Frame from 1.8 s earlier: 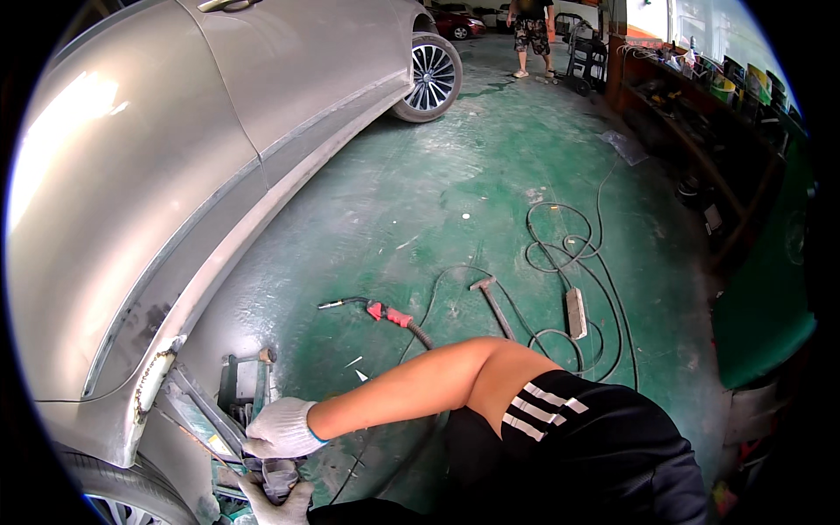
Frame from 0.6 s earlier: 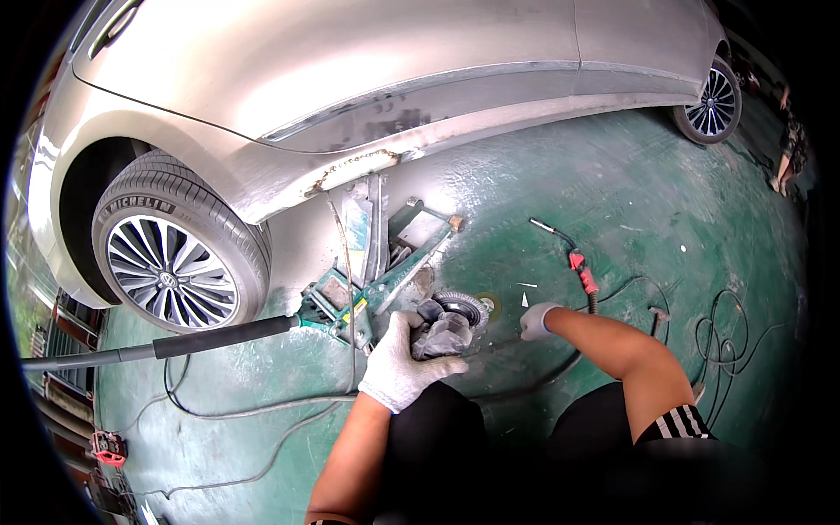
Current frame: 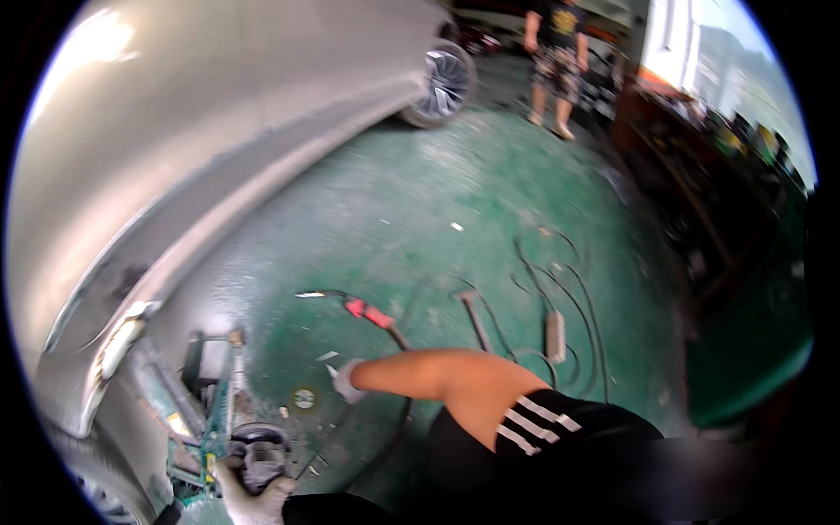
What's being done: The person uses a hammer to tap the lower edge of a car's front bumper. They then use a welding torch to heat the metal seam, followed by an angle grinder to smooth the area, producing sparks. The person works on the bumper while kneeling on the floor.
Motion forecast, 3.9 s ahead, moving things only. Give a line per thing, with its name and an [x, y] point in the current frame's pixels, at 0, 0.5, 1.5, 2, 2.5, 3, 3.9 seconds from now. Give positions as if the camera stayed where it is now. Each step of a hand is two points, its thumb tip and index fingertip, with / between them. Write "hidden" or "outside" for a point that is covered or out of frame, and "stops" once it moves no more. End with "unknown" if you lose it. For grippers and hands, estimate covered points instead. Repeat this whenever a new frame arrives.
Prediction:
blue and silver angle grinder: [261, 462] [259, 447] [255, 450] [263, 451] [272, 452] [274, 448] [275, 444]
left hand: [291, 478]/[243, 461] [288, 465]/[245, 449] [286, 470]/[246, 455] [289, 470]/[246, 455] [302, 472]/[251, 461] [303, 468]/[254, 457] [302, 461]/[252, 451]
right hand: [352, 400]/[354, 391] [347, 393]/[347, 384] [346, 394]/[347, 387] [349, 393]/[354, 386] [354, 392]/[363, 386] [354, 390]/[364, 384] [270, 384]/[243, 357]

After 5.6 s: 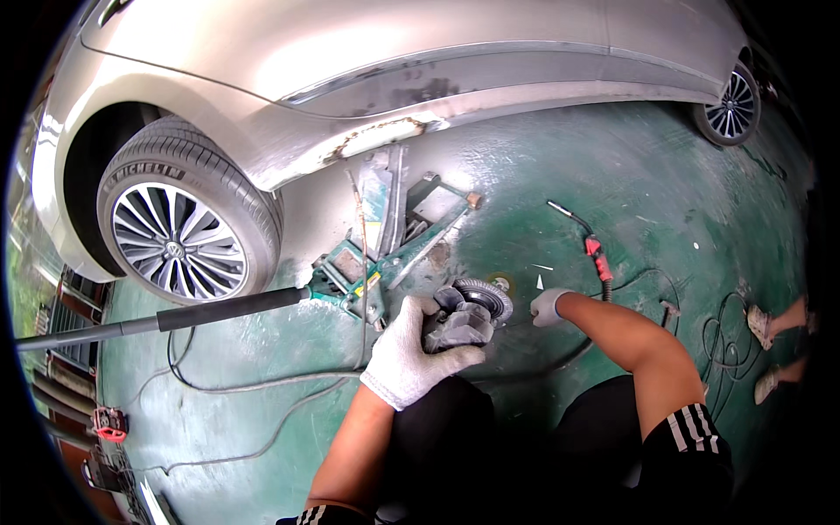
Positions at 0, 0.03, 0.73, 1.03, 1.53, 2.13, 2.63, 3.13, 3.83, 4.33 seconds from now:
blue and silver angle grinder: [465, 322] [461, 323] [326, 320] [301, 281] [313, 234] [334, 245] [356, 229] [359, 216] [392, 202] [361, 208]
left hand: [472, 359]/[434, 313] [471, 362]/[431, 314] [308, 331]/[315, 306] [263, 273]/[293, 262] [292, 243]/[304, 228] [339, 226]/[347, 234] [350, 209]/[356, 220] [373, 196]/[382, 207] [418, 218]/[413, 205] [387, 222]/[382, 214]
right hand: [541, 319]/[544, 318] [539, 319]/[542, 318] [486, 353]/[485, 348] [372, 317]/[377, 308] [337, 283]/[350, 256] [364, 298]/[344, 265] [395, 276]/[367, 242] [438, 275]/[402, 221] [400, 260]/[405, 221] [355, 255]/[363, 225]

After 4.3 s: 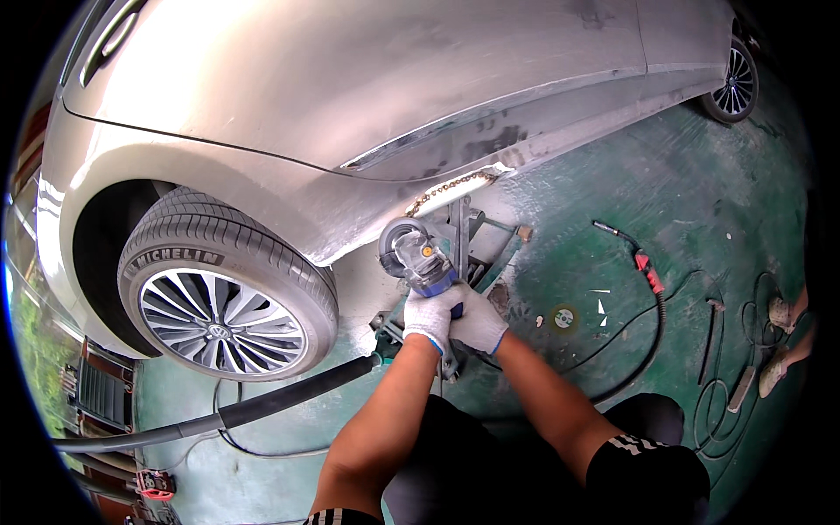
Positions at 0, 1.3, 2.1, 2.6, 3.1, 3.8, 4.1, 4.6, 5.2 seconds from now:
blue and silver angle grinder: [430, 273] [425, 269] [422, 271] [421, 277] [420, 279] [421, 275] [425, 273] [450, 255] [471, 237]
left hand: [463, 286]/[452, 276] [456, 287]/[447, 278] [456, 290]/[442, 282] [452, 292]/[439, 283] [452, 290]/[438, 283] [455, 290]/[441, 284] [460, 286]/[449, 281] [481, 252]/[478, 254] [505, 237]/[496, 235]
right hand: [433, 325]/[433, 289] [429, 315]/[431, 292] [421, 313]/[424, 294] [421, 317]/[427, 297] [419, 321]/[423, 300] [421, 315]/[427, 297] [429, 317]/[438, 294] [469, 299]/[489, 272] [491, 282]/[509, 257]

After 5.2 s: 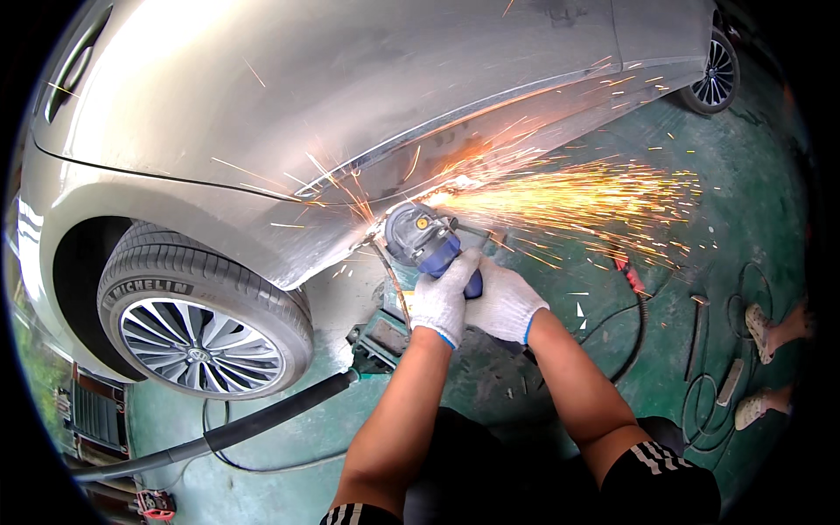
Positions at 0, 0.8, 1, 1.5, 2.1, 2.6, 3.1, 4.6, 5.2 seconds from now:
blue and silver angle grinder: [437, 253] [426, 257] [442, 248] [461, 241] [473, 236] [458, 244] [450, 247] [427, 249] [420, 250]
left hand: [472, 253]/[463, 249] [459, 256]/[455, 257] [478, 247]/[472, 251] [498, 242]/[489, 247] [507, 241]/[498, 245] [493, 252]/[480, 250] [487, 263]/[471, 259] [447, 274]/[419, 261] [450, 274]/[418, 262]
right hand: [459, 300]/[478, 271] [447, 305]/[468, 279] [463, 293]/[479, 275] [476, 291]/[490, 268] [479, 286]/[495, 266] [464, 290]/[479, 273] [443, 290]/[458, 268] [402, 286]/[404, 270] [396, 283]/[396, 270]

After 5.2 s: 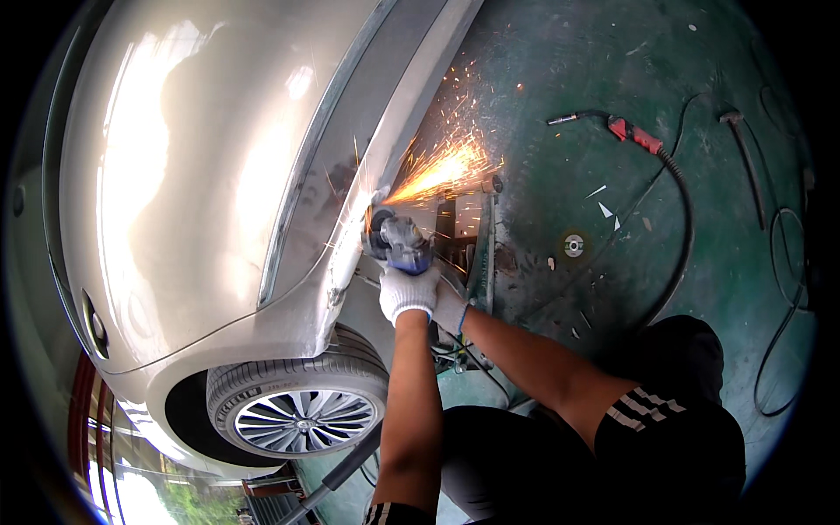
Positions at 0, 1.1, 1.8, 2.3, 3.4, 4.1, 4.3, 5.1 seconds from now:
blue and silver angle grinder: [408, 256] [402, 253] [384, 294] [391, 267] [393, 270] [385, 283] [389, 277] [384, 292]
left hand: [435, 267]/[406, 270] [424, 276]/[394, 273] [410, 299]/[386, 303] [410, 283]/[382, 281] [413, 280]/[384, 281] [406, 296]/[375, 296] [408, 291]/[375, 292] [402, 304]/[370, 307]
right hand: [410, 292]/[408, 279] [392, 327]/[383, 313] [383, 321]/[367, 328] [391, 289]/[364, 300] [393, 287]/[370, 298] [390, 301]/[361, 316] [394, 294]/[362, 309] [388, 307]/[357, 324]

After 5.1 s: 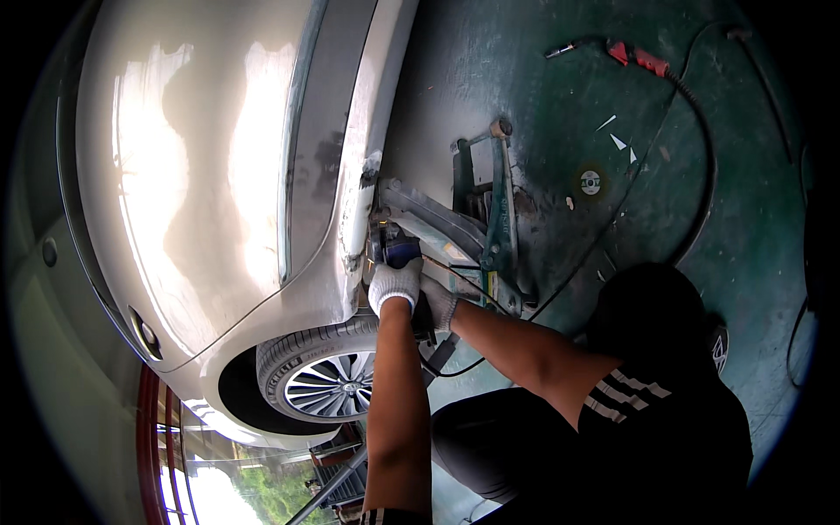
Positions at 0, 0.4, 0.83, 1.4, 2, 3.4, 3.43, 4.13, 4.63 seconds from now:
blue and silver angle grinder: [400, 251] [401, 253] [405, 235] [401, 254] [399, 265] [394, 277] [395, 277] [401, 260] [387, 291]
left hand: [418, 260]/[391, 266] [418, 262]/[395, 266] [422, 243]/[401, 247] [420, 263]/[394, 272] [415, 275]/[396, 281] [411, 283]/[396, 288] [411, 281]/[395, 285] [412, 275]/[399, 278] [400, 304]/[390, 301]
right hand: [406, 264]/[379, 285] [404, 272]/[383, 286] [408, 258]/[389, 271] [407, 267]/[385, 287] [400, 289]/[384, 304] [398, 297]/[385, 312] [398, 296]/[383, 309] [400, 291]/[388, 302] [386, 326]/[376, 326]

